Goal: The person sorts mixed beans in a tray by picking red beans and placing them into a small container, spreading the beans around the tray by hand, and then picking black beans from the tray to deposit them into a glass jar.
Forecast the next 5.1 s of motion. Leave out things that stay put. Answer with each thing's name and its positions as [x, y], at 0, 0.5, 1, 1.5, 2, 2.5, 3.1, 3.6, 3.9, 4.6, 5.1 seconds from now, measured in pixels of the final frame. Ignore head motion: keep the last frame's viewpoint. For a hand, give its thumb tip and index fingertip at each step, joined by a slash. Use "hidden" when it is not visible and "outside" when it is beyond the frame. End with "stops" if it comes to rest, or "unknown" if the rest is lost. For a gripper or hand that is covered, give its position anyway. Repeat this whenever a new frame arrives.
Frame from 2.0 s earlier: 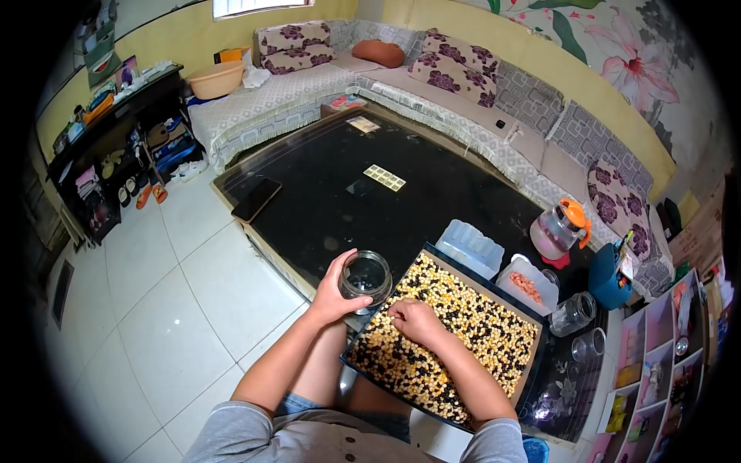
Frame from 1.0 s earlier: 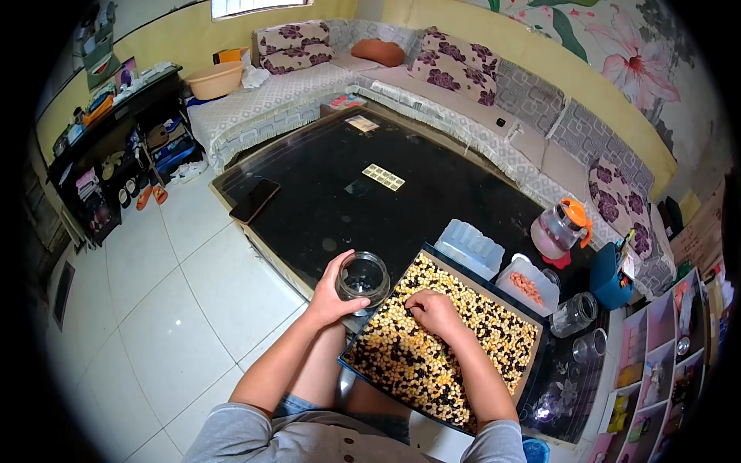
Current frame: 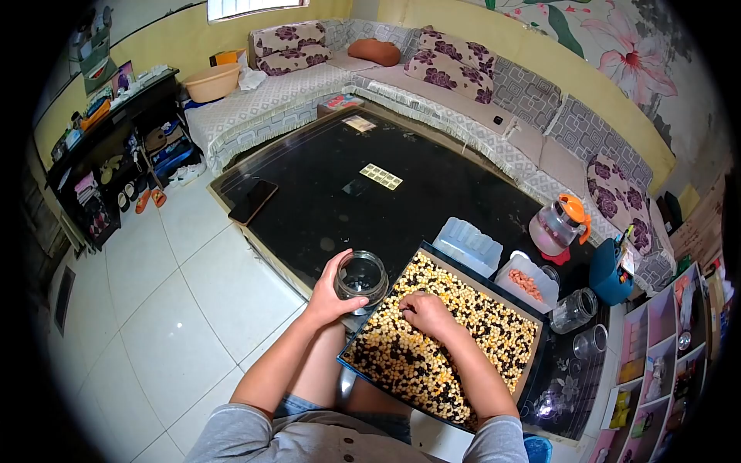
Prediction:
pinch of black beans: [403, 308] [407, 298] [367, 262] hidden hidden hidden hidden hidden hidden hidden hidden
pinch of black beans: hidden hidden hidden hidden hidden [402, 308] [400, 309] [404, 301] [366, 266] hidden hidden
right hand: [407, 312]/[403, 307] [410, 301]/[406, 296] [373, 267]/[369, 259] [413, 318]/[409, 310] [408, 316]/[403, 313] [404, 311]/[401, 306] [400, 316]/[398, 309] [407, 302]/[404, 300] [372, 269]/[369, 262] [403, 324]/[399, 316] [404, 324]/[399, 319]

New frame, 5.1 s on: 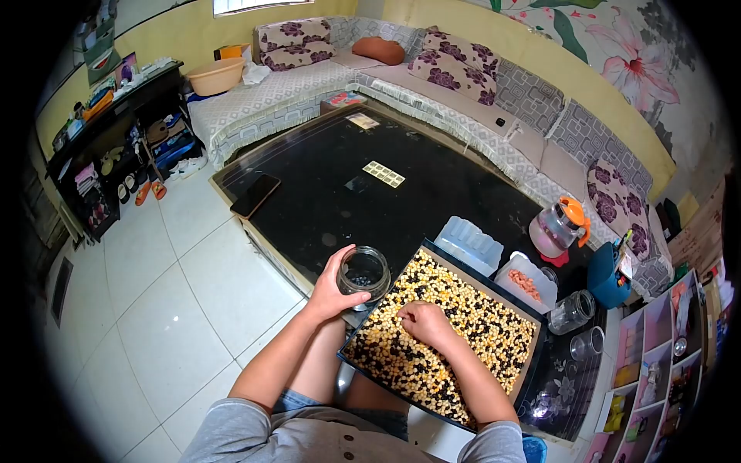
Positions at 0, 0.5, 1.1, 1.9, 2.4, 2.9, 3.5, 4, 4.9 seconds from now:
pinch of black beans: [402, 315] [403, 314] [374, 267] hidden hidden hidden hidden hidden hidden
pinch of black beans: hidden hidden hidden hidden [398, 313] [365, 257] hidden hidden hidden
right hand: [405, 321]/[400, 316] [405, 317]/[404, 317] [376, 270]/[376, 266] [399, 319]/[396, 315] [400, 317]/[397, 313] [370, 263]/[368, 252] [412, 311]/[410, 305] stops

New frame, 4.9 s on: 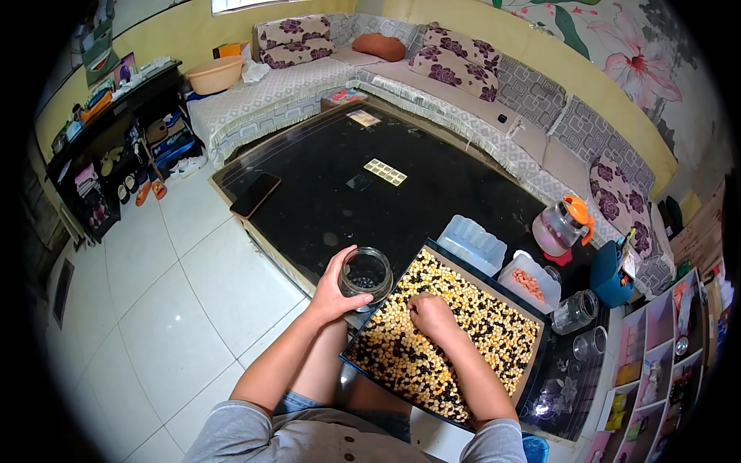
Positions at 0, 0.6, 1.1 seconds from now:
pinch of black beans: [411, 307] [411, 285] hidden
right hand: [413, 312]/[411, 307] [411, 290]/[409, 284] [405, 276]/[404, 271]

